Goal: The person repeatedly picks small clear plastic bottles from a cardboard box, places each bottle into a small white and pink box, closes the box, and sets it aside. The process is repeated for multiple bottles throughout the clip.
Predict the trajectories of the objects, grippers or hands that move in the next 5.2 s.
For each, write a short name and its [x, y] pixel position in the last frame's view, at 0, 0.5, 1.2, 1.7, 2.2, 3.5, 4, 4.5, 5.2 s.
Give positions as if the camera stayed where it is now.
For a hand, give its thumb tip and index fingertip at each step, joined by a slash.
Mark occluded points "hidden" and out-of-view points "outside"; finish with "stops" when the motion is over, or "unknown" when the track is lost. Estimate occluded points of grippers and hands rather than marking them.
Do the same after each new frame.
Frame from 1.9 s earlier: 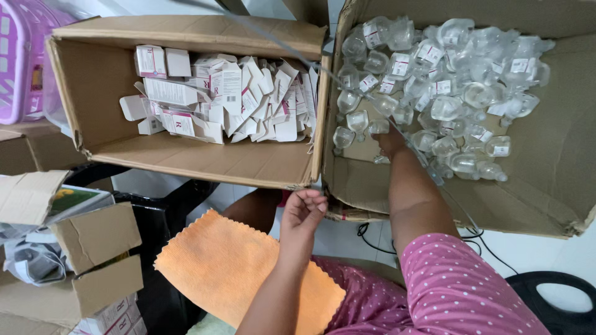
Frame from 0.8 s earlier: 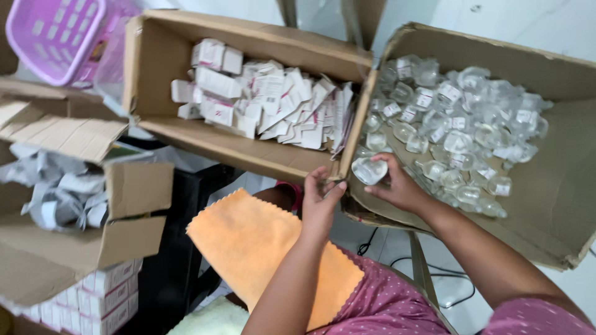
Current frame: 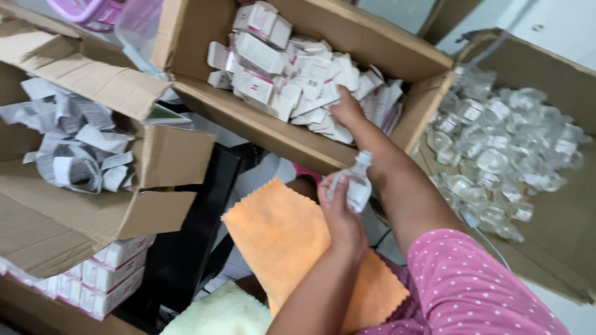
small clear plastic bottle: [354, 186] [370, 195] [253, 272] [180, 284] [182, 276] outside stops
small white and pink box: [317, 102] [331, 102] [206, 98] [141, 234] [152, 245] [193, 297] [186, 294] [171, 295] [159, 314]
left hand: [340, 178]/[339, 175] [354, 193]/[353, 183] [250, 290]/[237, 255] [187, 273]/[167, 286] [188, 261]/[164, 291] [192, 304]/[204, 271] [188, 304]/[193, 271] outside/[170, 288] outside/[175, 285]
right hand: [330, 107]/[340, 83] [346, 101]/[351, 101] [276, 111]/[304, 99] [163, 223]/[165, 219] [168, 242]/[169, 238] [189, 329]/[160, 327] [200, 334]/[180, 319] outside outside

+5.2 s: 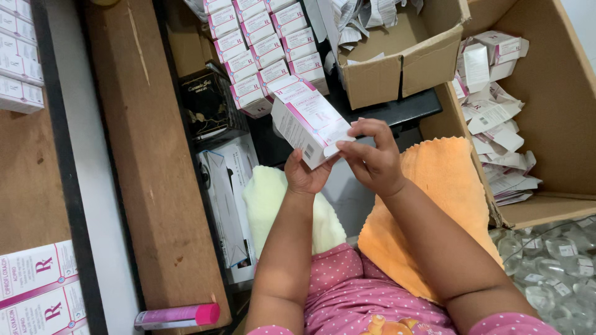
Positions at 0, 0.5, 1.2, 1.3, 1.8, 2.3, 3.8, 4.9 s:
small clear plastic bottle: [284, 125] [284, 125] [284, 125] [284, 125] [284, 125] [284, 125] [289, 121] [337, 170]
small white and pink box: [310, 123] [312, 126] [330, 117] [339, 124] [331, 119] [312, 106] [318, 105] [318, 105]
folded paper leaflet: hidden hidden hidden hidden hidden hidden [405, 124] [354, 169]
left hand: [297, 151]/[318, 122] [315, 153]/[313, 118] [342, 140]/[306, 115] [346, 141]/[318, 119] [348, 145]/[306, 116] [332, 135]/[292, 114] [308, 133]/[267, 117] [338, 171]/[327, 147]
right hand: [341, 152]/[340, 143] [351, 145]/[346, 139] [337, 146]/[353, 110] [347, 133]/[357, 108] [348, 110]/[341, 101] [354, 110]/[359, 107] [405, 98]/[408, 98] [362, 136]/[354, 132]

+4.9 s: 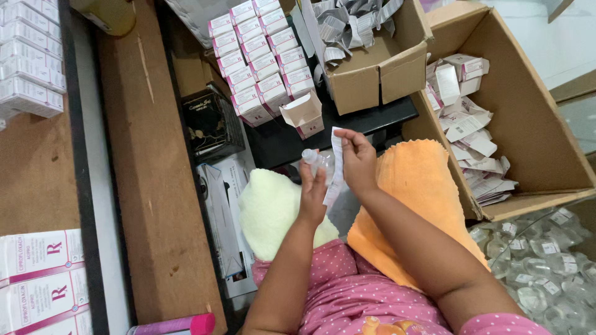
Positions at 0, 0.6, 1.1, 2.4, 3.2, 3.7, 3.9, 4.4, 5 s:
small clear plastic bottle: [319, 164] [321, 155] [323, 154] [354, 125] [332, 136] [317, 139] [312, 133] [298, 123] [300, 122]
small white and pink box: [304, 115] [304, 115] [304, 115] [304, 115] [306, 120] [319, 126] [315, 122] [304, 122] [300, 126]
folded paper leaflet: [336, 167] [326, 168] [316, 168] [342, 130] [324, 143] hidden hidden hidden hidden
left hand: [322, 168]/[312, 149] [329, 173]/[298, 153] [334, 169]/[309, 151] [305, 142]/[285, 129] [311, 137]/[292, 110] [326, 154]/[309, 124] [322, 149]/[304, 121] [314, 140]/[286, 116] [315, 141]/[289, 126]
right hand: [342, 138]/[335, 134] [326, 172]/[322, 137] [325, 172]/[320, 139] [344, 134]/[358, 121] [330, 151]/[337, 123] [324, 154]/[324, 122] [317, 149]/[317, 116] [309, 137]/[306, 109] [310, 143]/[311, 108]

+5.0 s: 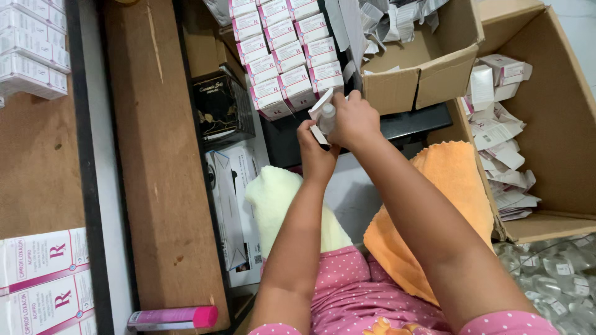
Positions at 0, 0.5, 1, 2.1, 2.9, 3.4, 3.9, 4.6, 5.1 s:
small white and pink box: [324, 121] [330, 118] [329, 123] [330, 123] [321, 125] [277, 123] [297, 116] stops
left hand: [338, 139]/[313, 121] [341, 136]/[313, 116] [342, 140]/[315, 122] [332, 136]/[312, 116] [323, 139]/[310, 130] [274, 139]/[268, 131] [330, 138]/[308, 127] [566, 223]/[577, 206] [487, 226]/[491, 213]
right hand: [334, 140]/[338, 103] [330, 133]/[340, 123] [339, 129]/[329, 125] [342, 133]/[337, 124] [331, 145]/[329, 127] [322, 151]/[317, 137] [335, 144]/[332, 129] [571, 249]/[569, 245] [435, 267]/[433, 263]

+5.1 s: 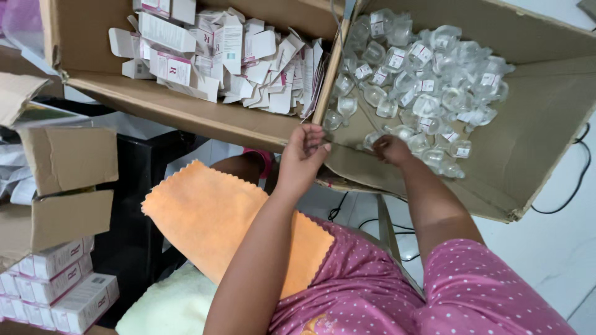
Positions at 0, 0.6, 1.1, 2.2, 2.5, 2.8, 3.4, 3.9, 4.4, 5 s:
small clear plastic bottle: hidden hidden hidden [329, 132] [324, 132] [325, 129] [194, 274] [146, 285] [151, 268] outside
small white and pink box: hidden hidden hidden [287, 34] [287, 34] [289, 17] [210, 53] outside [109, 314] outside
left hand: [328, 148]/[320, 131] [328, 158]/[321, 143] [327, 158]/[323, 145] [365, 141]/[325, 113] [361, 142]/[323, 114] [364, 142]/[323, 114] [247, 247]/[191, 231] [157, 265]/[137, 282] [165, 249]/[140, 267] [217, 311]/[126, 305]
right hand: [377, 148]/[375, 145] [355, 156]/[347, 147] [335, 158]/[337, 155] [296, 47]/[294, 36] [303, 35]/[302, 30] [314, 24]/[312, 13] outside [85, 273]/[61, 257] [125, 218]/[115, 217] [123, 260]/[123, 261]

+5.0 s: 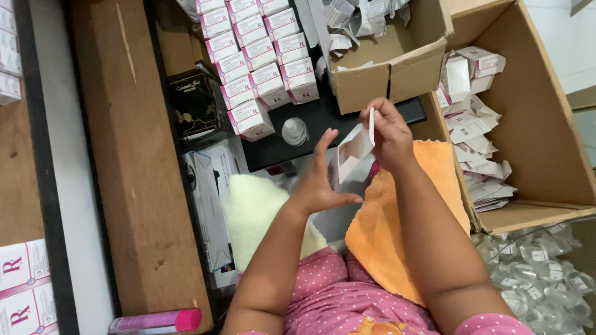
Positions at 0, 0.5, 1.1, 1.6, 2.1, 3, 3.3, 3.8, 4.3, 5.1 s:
small clear plastic bottle: [294, 131] [294, 131] [294, 131] [294, 131] [294, 131] [294, 131] [294, 131] [292, 126] [349, 105] [329, 140]
small white and pink box: [354, 152] [335, 138] [322, 149] [324, 150] [326, 149] [335, 159] [291, 151] [277, 155] [298, 121] [297, 109]
left hand: [359, 202]/[327, 130] [348, 163]/[311, 128] [345, 158]/[307, 132] [345, 157]/[314, 135] [343, 157]/[315, 134] [335, 156]/[330, 135] [288, 149]/[294, 140] [272, 155]/[273, 140] [287, 121]/[283, 115] [355, 157]/[321, 126]
right hand: [377, 113]/[369, 113] [349, 137]/[348, 95] [334, 151]/[319, 125] [337, 147]/[319, 122] [322, 155]/[317, 129] [340, 135]/[329, 145] [348, 120]/[340, 130] [301, 128]/[294, 112] [367, 93]/[371, 83] [361, 137]/[342, 120]

